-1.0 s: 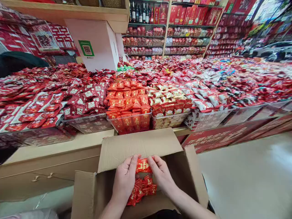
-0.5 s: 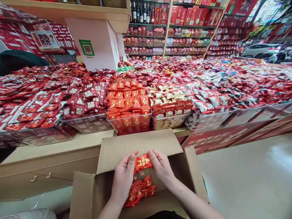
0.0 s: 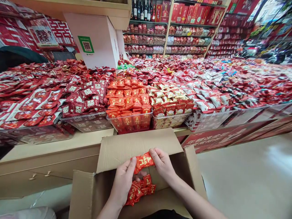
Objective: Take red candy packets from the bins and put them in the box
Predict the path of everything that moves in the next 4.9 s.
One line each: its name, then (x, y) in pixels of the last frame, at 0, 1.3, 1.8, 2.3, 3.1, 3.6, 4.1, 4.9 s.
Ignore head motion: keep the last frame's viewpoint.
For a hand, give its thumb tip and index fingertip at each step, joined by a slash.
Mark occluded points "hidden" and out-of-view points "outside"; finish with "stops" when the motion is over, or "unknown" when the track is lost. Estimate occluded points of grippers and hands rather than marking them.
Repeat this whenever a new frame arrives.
red candy packet with gold lettering: (144, 161) (136, 110) (135, 111) hidden hidden hidden hidden hidden
red candy packet with gold lettering: hidden hidden hidden hidden (143, 184) (143, 175) (138, 158) (134, 166)
left hand: (134, 156)/(141, 159) (118, 155)/(120, 153) (118, 157)/(120, 154) (128, 192)/(130, 188) (143, 187)/(144, 181) unknown
right hand: (150, 150)/(154, 162) (136, 108)/(136, 110) (137, 108)/(135, 107) (153, 195)/(152, 189) (147, 173)/(149, 181) (145, 168)/(150, 172) (143, 152)/(144, 155) (141, 169)/(136, 168)

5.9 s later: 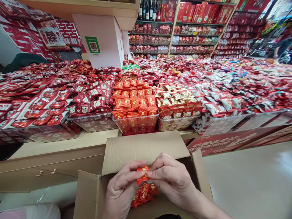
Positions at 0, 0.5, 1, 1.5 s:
red candy packet with gold lettering: (143, 175) (144, 176) (144, 178) (144, 183)
left hand: (141, 180)/(145, 175) (141, 180)/(146, 177) (138, 183)/(140, 185) (140, 185)/(145, 183)
right hand: (151, 178)/(147, 180) (150, 180)/(148, 181) (150, 188)/(147, 181) (152, 191)/(152, 191)

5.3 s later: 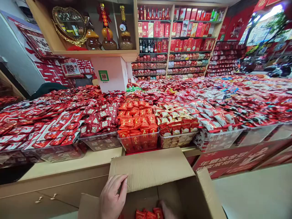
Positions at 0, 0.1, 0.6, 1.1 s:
red candy packet with gold lettering: (158, 214) (163, 211) (157, 195) (155, 188)
left hand: (125, 181)/(128, 177) (124, 187)/(126, 181) (158, 200)/(157, 185) (154, 193)/(151, 179)
right hand: outside/(154, 208) outside/(160, 212) (158, 179)/(159, 185) (157, 170)/(158, 178)

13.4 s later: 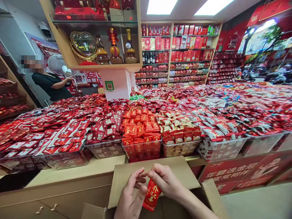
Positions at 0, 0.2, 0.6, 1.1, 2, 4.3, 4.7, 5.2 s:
red candy packet with gold lettering: (152, 194) (151, 191) (140, 172) (147, 181) hidden hidden hidden hidden
left hand: (145, 184)/(143, 170) (153, 189)/(152, 175) (141, 172)/(139, 168) (149, 181)/(146, 173) (127, 175)/(126, 170) (128, 176)/(129, 175) (128, 178)/(130, 176) (129, 178)/(136, 175)
right hand: (148, 171)/(156, 181) (145, 167)/(154, 176) (144, 180)/(144, 171) (149, 171)/(148, 171) (140, 132)/(139, 132) unknown

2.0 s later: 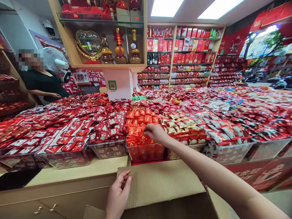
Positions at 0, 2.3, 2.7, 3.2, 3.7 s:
red candy packet with gold lettering: hidden hidden hidden (155, 208) (156, 195)
left hand: (131, 176)/(130, 171) (133, 178)/(133, 177) (133, 179)/(134, 177) (135, 180)/(140, 177) (149, 175)/(148, 173)

